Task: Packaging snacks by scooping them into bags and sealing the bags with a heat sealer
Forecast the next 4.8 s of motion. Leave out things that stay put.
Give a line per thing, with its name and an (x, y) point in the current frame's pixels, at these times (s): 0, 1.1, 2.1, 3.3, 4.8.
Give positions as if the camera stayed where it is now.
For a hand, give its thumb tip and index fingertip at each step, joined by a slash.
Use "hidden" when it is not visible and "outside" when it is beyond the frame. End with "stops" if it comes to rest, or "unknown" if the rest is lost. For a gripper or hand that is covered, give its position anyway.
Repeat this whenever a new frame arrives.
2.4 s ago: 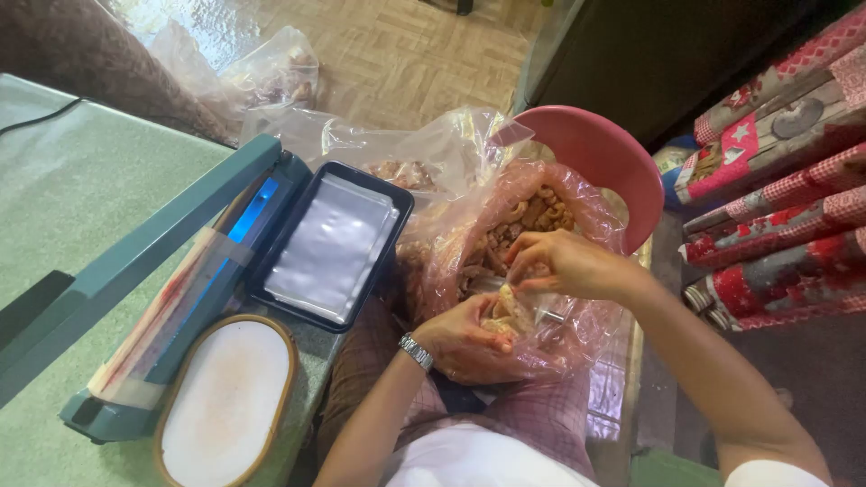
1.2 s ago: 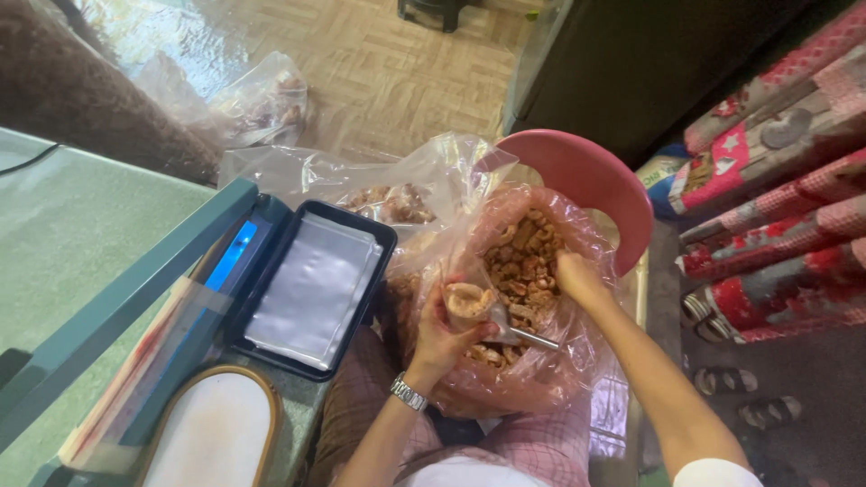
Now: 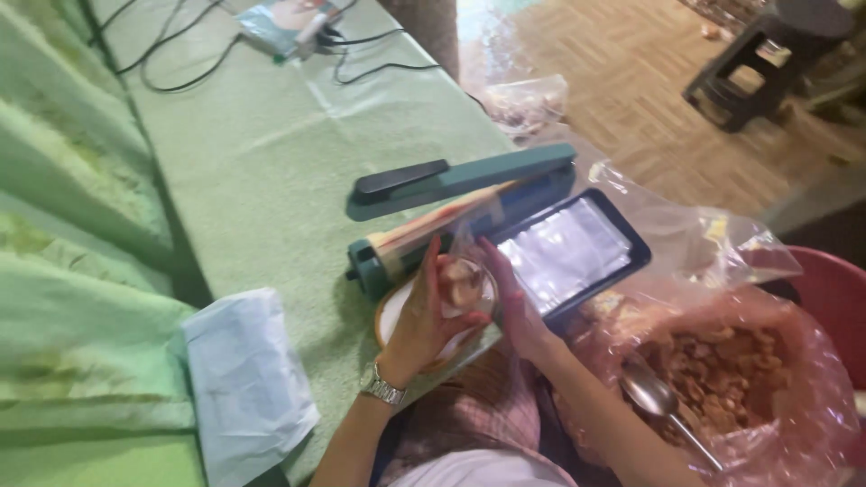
small clear snack bag: (461, 281) (442, 279) stops
teal heat sealer with hinged arm: (463, 183) (463, 183) (463, 183) (464, 197) (475, 203)
left hand: (489, 320)/(434, 240) (422, 259)/(421, 251) (401, 241)/(390, 241) (395, 237)/(407, 230) (397, 191)/(388, 210)
right hand: (523, 294)/(482, 241) (469, 253)/(469, 235) (442, 227)/(443, 224) (358, 173)/(356, 144) (411, 152)/(391, 143)

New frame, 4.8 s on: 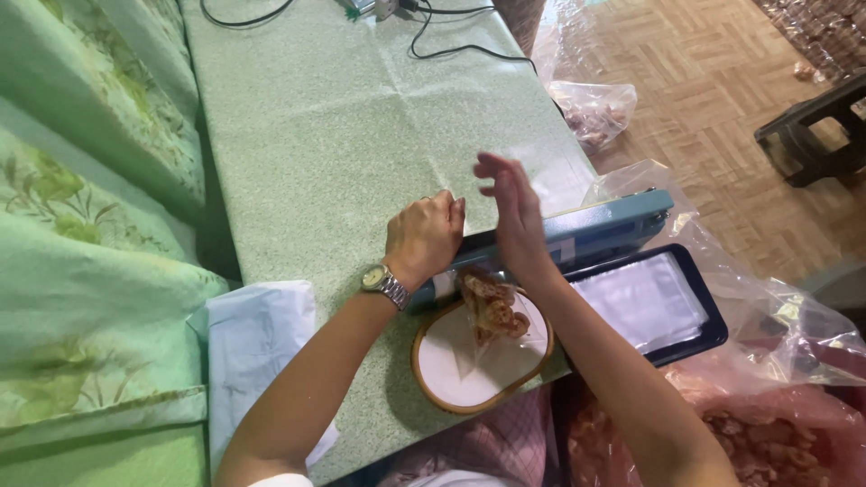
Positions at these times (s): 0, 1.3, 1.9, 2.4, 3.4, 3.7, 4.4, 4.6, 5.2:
small clear snack bag: (492, 313) (491, 309) outside hidden hidden hidden hidden hidden hidden
small clear snack bag: (643, 306) (643, 306) (643, 306) (641, 312) (790, 446) (709, 461) (646, 451) (637, 442) (660, 451)
metal scoop: (682, 468) (682, 468) (682, 468) (682, 468) (689, 464) (674, 463) (758, 475) (746, 468) (717, 468)
teal heat sealer with hinged arm: (548, 235) (544, 227) (506, 199) stops
left hand: (466, 204)/(448, 220) (491, 188)/(471, 190) (609, 329)/(628, 303) (566, 308)/(582, 312) (709, 445)/(729, 441) (668, 452)/(657, 454) (613, 441)/(614, 439) (600, 435)/(606, 437) (621, 442)/(625, 445)
right hand: (504, 175)/(480, 155) (499, 310)/(496, 276) (825, 356)/outside (590, 346)/(602, 336) outside/(699, 486) outside outside outside/(717, 484) outside

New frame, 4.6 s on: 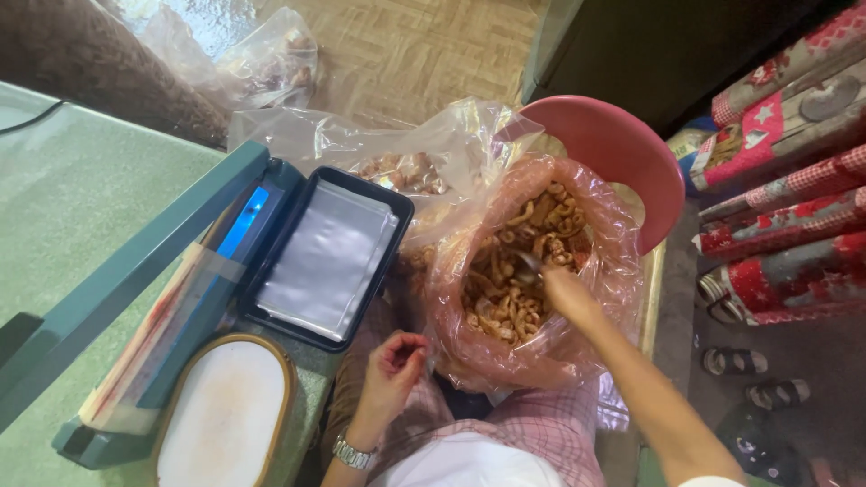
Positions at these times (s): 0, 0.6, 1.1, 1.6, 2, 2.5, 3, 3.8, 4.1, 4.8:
small clear snack bag: (436, 335) (445, 332) (444, 337) (435, 337) (444, 333) (436, 330) (453, 313) (495, 311) (501, 305) (520, 300)
metal scoop: (529, 262) (523, 275) (515, 290) (509, 293) (514, 303) (513, 313) (520, 293) (547, 306) (553, 300) (552, 293)
left hand: (423, 349)/(427, 345) (431, 344)/(436, 343) (431, 356)/(440, 353) (423, 355)/(430, 349) (431, 350)/(438, 347) (425, 346)/(432, 340) (437, 326)/(445, 323) (483, 308)/(491, 304) (494, 297)/(498, 290) (510, 290)/(509, 285)
right hand: (552, 284)/(539, 280) (554, 289)/(544, 301) (543, 302)/(542, 304) (527, 293)/(521, 300) (555, 304)/(530, 295) (523, 320)/(508, 308) (560, 307)/(549, 285) (585, 329)/(575, 311) (588, 337)/(578, 317) (585, 305)/(576, 300)

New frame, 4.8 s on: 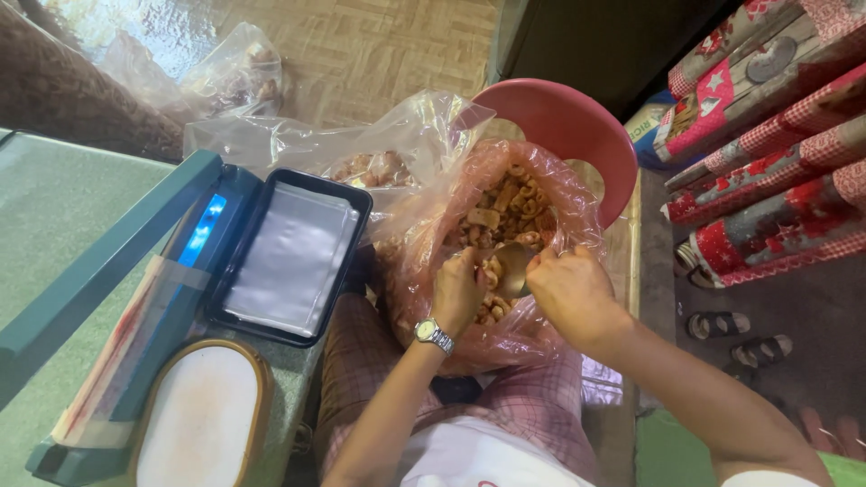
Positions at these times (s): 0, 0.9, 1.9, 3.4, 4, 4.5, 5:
small clear snack bag: (489, 280) (440, 263) (495, 263) (524, 287) (507, 280) (483, 283) (393, 277)
left hand: (479, 272)/(477, 267) (419, 250)/(419, 246) (466, 258)/(465, 254) (485, 278)/(497, 245) (491, 302)/(493, 262) (471, 301)/(492, 242) (340, 277)/(369, 242)
right hand: (547, 277)/(539, 273) (448, 286)/(452, 269) (524, 274)/(529, 266) (553, 289)/(540, 284) (525, 276)/(526, 276) (483, 343)/(498, 223) (401, 345)/(424, 228)

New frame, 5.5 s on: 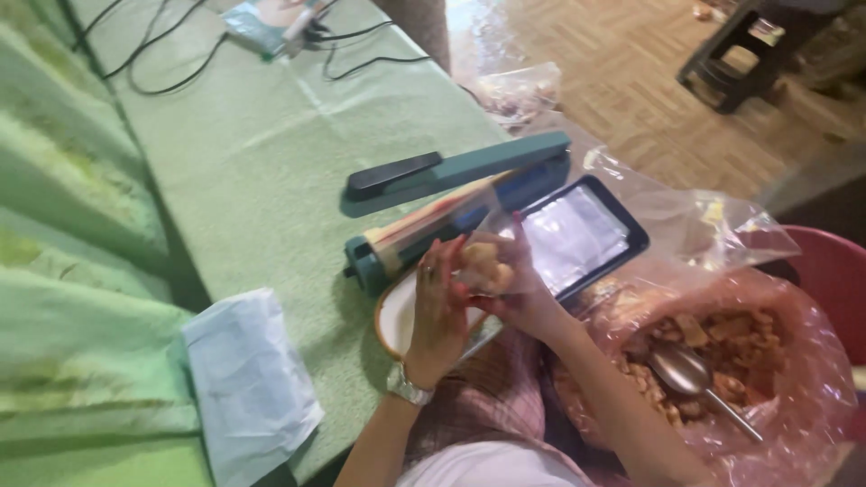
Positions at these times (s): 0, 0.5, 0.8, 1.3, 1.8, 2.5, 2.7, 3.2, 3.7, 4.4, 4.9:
small clear snack bag: (484, 264) (452, 239) (447, 263) (441, 258) (462, 293) (447, 269) (445, 269) (435, 265) (447, 277) stops
teal heat sealer with hinged arm: (457, 172) (457, 172) (457, 172) (457, 172) (457, 172) (457, 172) (457, 172) (457, 172) (464, 192) stops
left hand: (457, 300)/(462, 241) (421, 270)/(429, 235) (440, 273)/(420, 231) (428, 242)/(431, 234) (430, 275)/(413, 281) (394, 239)/(384, 242) (397, 237)/(381, 231) (391, 235)/(405, 223) (386, 237)/(404, 229) (420, 226)/(418, 220) (381, 210)/(376, 184)
right hand: (460, 309)/(522, 210) (473, 262)/(474, 222) (495, 245)/(464, 232) (465, 246)/(460, 216) (514, 267)/(519, 271) (440, 218)/(443, 217) (443, 216)/(446, 216) (452, 220)/(437, 210) (360, 189)/(356, 170) (367, 198)/(350, 183) (382, 197)/(346, 151)

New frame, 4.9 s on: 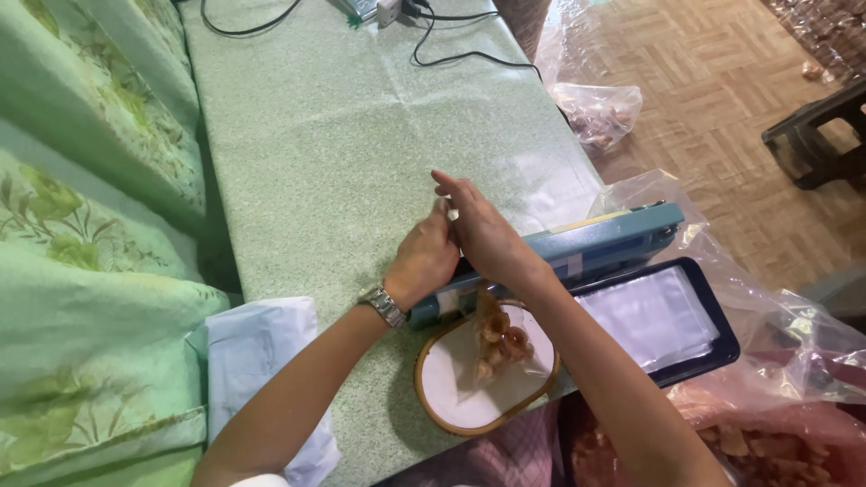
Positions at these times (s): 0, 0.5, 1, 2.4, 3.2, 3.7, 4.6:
small clear snack bag: (501, 338) (501, 338) (501, 324) (497, 322) (715, 434) outside hidden
teal heat sealer with hinged arm: (552, 248) (553, 252) (552, 248) (568, 243) (594, 246) stops
left hand: (449, 239)/(448, 205) (453, 222)/(451, 207) (459, 217)/(452, 226) (507, 204)/(485, 194) (739, 473)/(708, 371) (770, 427)/(785, 360) (572, 312)/(584, 315)
right hand: (457, 229)/(434, 171) (536, 256)/(526, 248) (499, 312)/(503, 294) (506, 331)/(504, 298) (686, 466)/(712, 402) (854, 441)/outside (595, 363)/(605, 350)

